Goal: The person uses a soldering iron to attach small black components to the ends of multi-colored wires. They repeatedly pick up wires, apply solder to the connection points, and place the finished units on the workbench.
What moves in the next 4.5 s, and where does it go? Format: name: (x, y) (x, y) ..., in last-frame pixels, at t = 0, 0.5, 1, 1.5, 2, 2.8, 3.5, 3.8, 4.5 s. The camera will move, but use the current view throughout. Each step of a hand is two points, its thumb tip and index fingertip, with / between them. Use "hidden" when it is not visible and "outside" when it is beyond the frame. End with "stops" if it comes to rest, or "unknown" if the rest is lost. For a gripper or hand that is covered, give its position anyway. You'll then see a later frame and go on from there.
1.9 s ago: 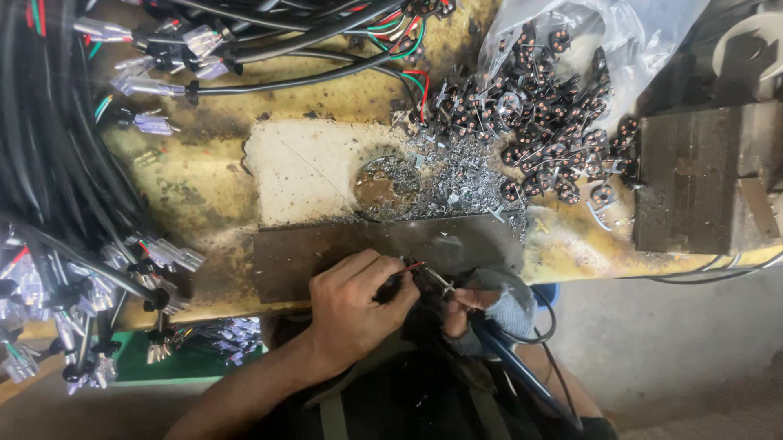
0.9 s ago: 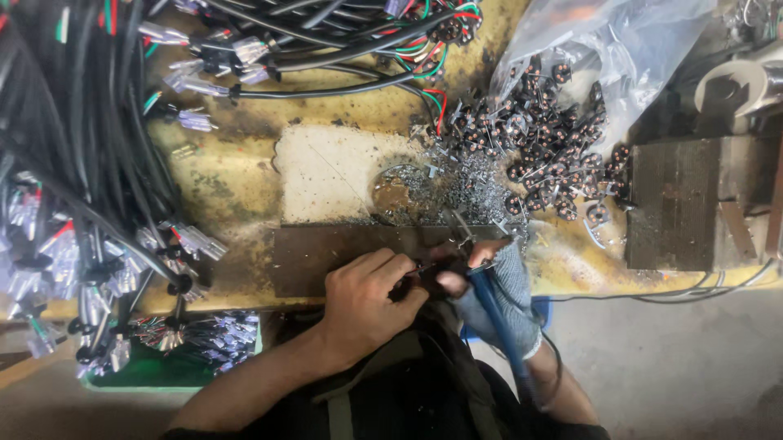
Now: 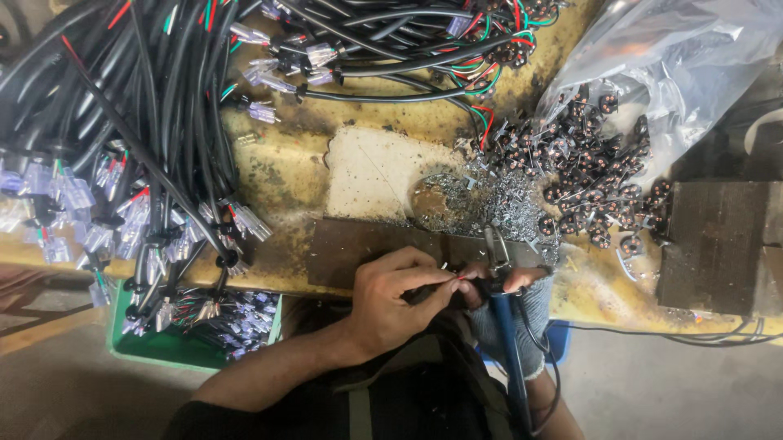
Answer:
blue soldering iron: (505, 328) (515, 318) (527, 308) (511, 305) (511, 296) (493, 313) (467, 319) (477, 316) (473, 309)
black cable with colored wires: (418, 293) (420, 296) (418, 289) (419, 287) (421, 289) (407, 232) (408, 286) (403, 248) (411, 278)
small round black component: hidden hidden (458, 281) hidden hidden hidden hidden (431, 241) hidden
left hand: (451, 282)/(449, 273) (456, 289)/(451, 279) (450, 269)/(447, 266) (449, 270)/(450, 263) (451, 275)/(451, 269) (429, 218)/(416, 219) (430, 259)/(424, 261) (423, 225)/(411, 232) (447, 275)/(440, 279)
right hand: (461, 285)/(500, 283) (465, 280)/(507, 267) (472, 264)/(493, 263) (454, 269)/(494, 255) (454, 271)/(495, 254) (443, 277)/(469, 271) (458, 289)/(463, 278) (426, 282)/(469, 274) (442, 280)/(463, 266)

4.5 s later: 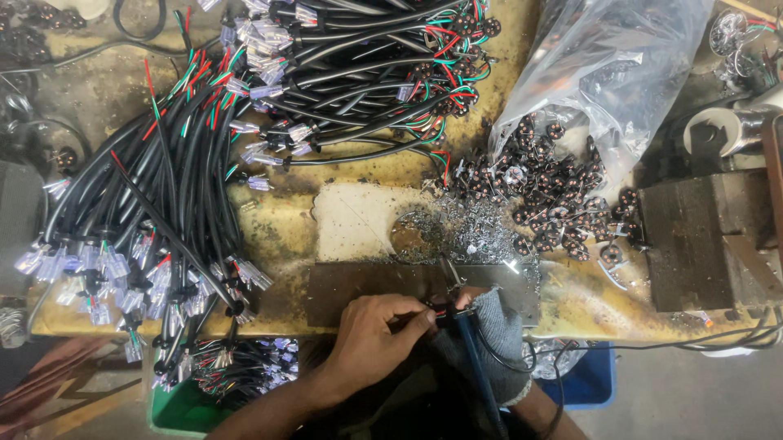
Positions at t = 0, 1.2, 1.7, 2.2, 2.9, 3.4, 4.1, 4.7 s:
blue soldering iron: (472, 348) (483, 360) (510, 402) (511, 408) (523, 388) (533, 400) (528, 399) (561, 301)
black cable with colored wires: (401, 321) (407, 334) (417, 338) (423, 336) (420, 335) (420, 337) (418, 335) (415, 329)
left hand: (434, 315)/(430, 320) (425, 318)/(420, 308) (429, 315)/(421, 310) (429, 313)/(421, 315) (428, 317)/(415, 314) stops
right hand: (438, 322)/(456, 306) (447, 331)/(465, 306) (479, 349)/(489, 347) (483, 351)/(485, 352) (489, 357)/(497, 344) (494, 351)/(496, 354) (494, 349)/(498, 346) (536, 272)/(546, 272)

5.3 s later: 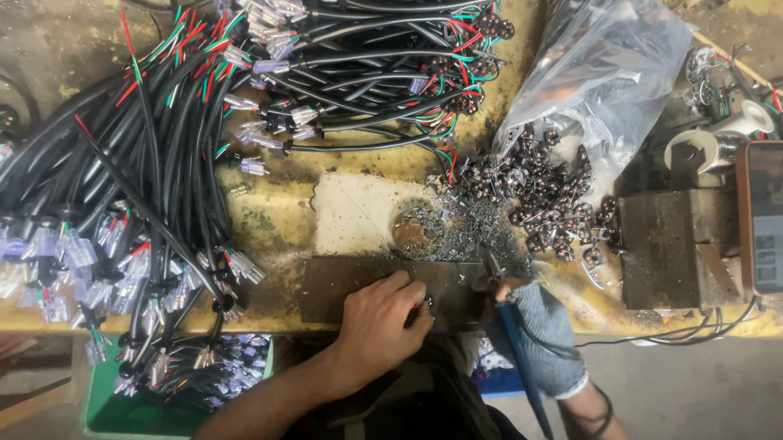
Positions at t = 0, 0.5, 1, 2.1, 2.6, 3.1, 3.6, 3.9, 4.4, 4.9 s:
blue soldering iron: (513, 336) (484, 335) (494, 341) (482, 340) (481, 334) (476, 337) (513, 334) (508, 333) (498, 341) (490, 350)
black cable with colored wires: (411, 315) (410, 318) (414, 322) (374, 331) (363, 176) (382, 126) stops
black cable with colored wires: (153, 220) (153, 220) (153, 220) (153, 220) (153, 220) (114, 196) (386, 338) (413, 329) (404, 320) (397, 313)
small round black component: (477, 284) hidden hidden hidden hidden hidden (443, 291) stops
left hand: (426, 310)/(415, 306) (427, 309)/(414, 306) (426, 313)/(420, 302) (396, 337)/(377, 302) (338, 216)/(400, 140) (133, 227)/(116, 220) (406, 345)/(399, 334) (446, 321)/(442, 312) (422, 309)/(425, 299) (425, 299)/(418, 295)
right hand: (491, 312)/(500, 292) (491, 307)/(479, 289) (449, 311)/(483, 294) (437, 306)/(468, 290) (432, 303)/(467, 286) (434, 297)/(455, 292) (453, 310)/(488, 296) (447, 314)/(487, 296) (442, 308)/(479, 292) (435, 317)/(472, 305)

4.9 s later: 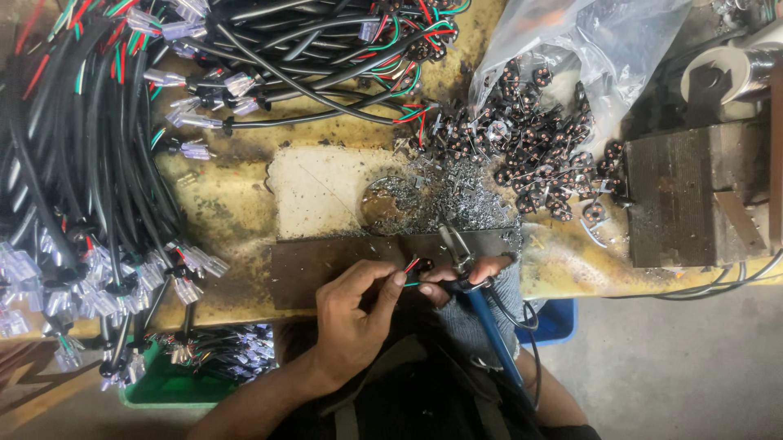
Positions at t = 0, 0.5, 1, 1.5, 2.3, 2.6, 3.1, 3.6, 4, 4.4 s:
blue soldering iron: (485, 318) (485, 331) (491, 317) (487, 319) (511, 349) (516, 354) (503, 362) (512, 366) (509, 365) (518, 356)
black cable with colored wires: (371, 295) (376, 295) (378, 305) (356, 262) (388, 297) (391, 296) (397, 294) stops
left hand: (403, 276)/(397, 271) (408, 276)/(405, 268) (416, 293)/(410, 285) (378, 241)/(370, 238) (413, 284)/(403, 280) stops
right hand: (426, 287)/(464, 273) (427, 296)/(465, 287) (437, 282)/(470, 271) (430, 281)/(460, 273) (468, 312)/(478, 305) (471, 301)/(473, 310) (460, 317)/(469, 315) (469, 330)/(472, 344) (475, 314)/(473, 325) (472, 313)/(477, 315)

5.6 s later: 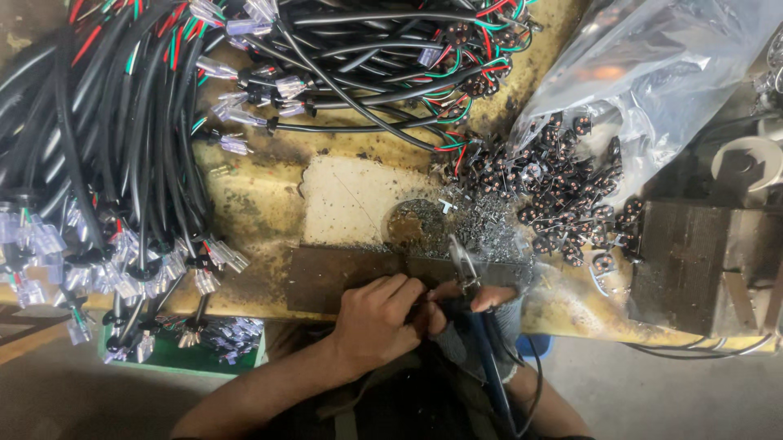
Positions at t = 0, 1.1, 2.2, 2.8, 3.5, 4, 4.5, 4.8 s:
blue soldering iron: (485, 342) (495, 340) (471, 348) (462, 349) (492, 376) (486, 381) (486, 393) (498, 382)
black cable with colored wires: (414, 310) (396, 318) (382, 295) (386, 307) (396, 309) stops
left hand: (426, 311)/(414, 299) (422, 308)/(418, 298) (409, 284)/(398, 285) (406, 304)/(400, 298) stops
right hand: (434, 314)/(435, 299) (437, 292)/(438, 294) (414, 307)/(441, 302) (423, 311)/(436, 304) (450, 324)/(462, 330) (454, 323)/(454, 327) (450, 342)/(460, 336) (450, 335)/(458, 332)

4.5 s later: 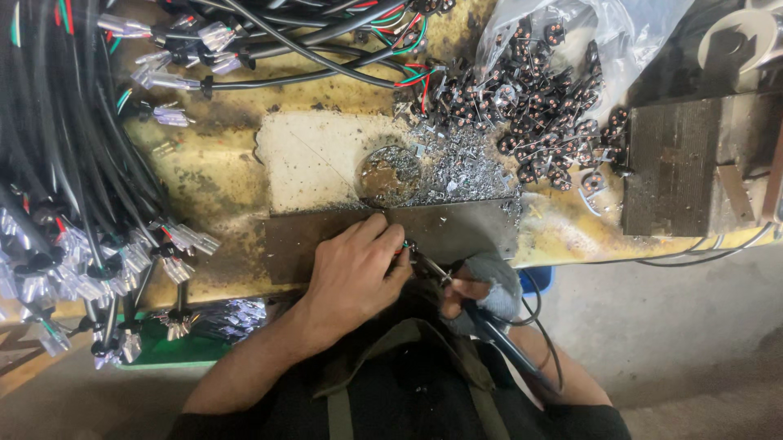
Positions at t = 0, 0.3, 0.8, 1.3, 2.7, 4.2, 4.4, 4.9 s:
blue soldering iron: (492, 330) (503, 317) (501, 319) (516, 269) (501, 273) (492, 272) (495, 269) (517, 270)
black cable with colored wires: (393, 263) (391, 261) (389, 263) (386, 257) (386, 259) outside stops
black cable with colored wires: outside outside outside outside outside (341, 256) (396, 283) (398, 277)
left hand: (404, 255)/(392, 249) (403, 254)/(391, 248) (402, 253)/(391, 249) (403, 254)/(389, 250) (404, 246)/(389, 246) (325, 266)/(331, 260) (406, 285)/(399, 265) (395, 277)/(398, 278)
right hand: (450, 287)/(458, 279) (448, 280)/(456, 276) (458, 271)/(462, 272) (455, 245)/(469, 233) (445, 231)/(483, 202) (446, 246)/(472, 227) (448, 237)/(483, 220) (453, 244)/(496, 225)

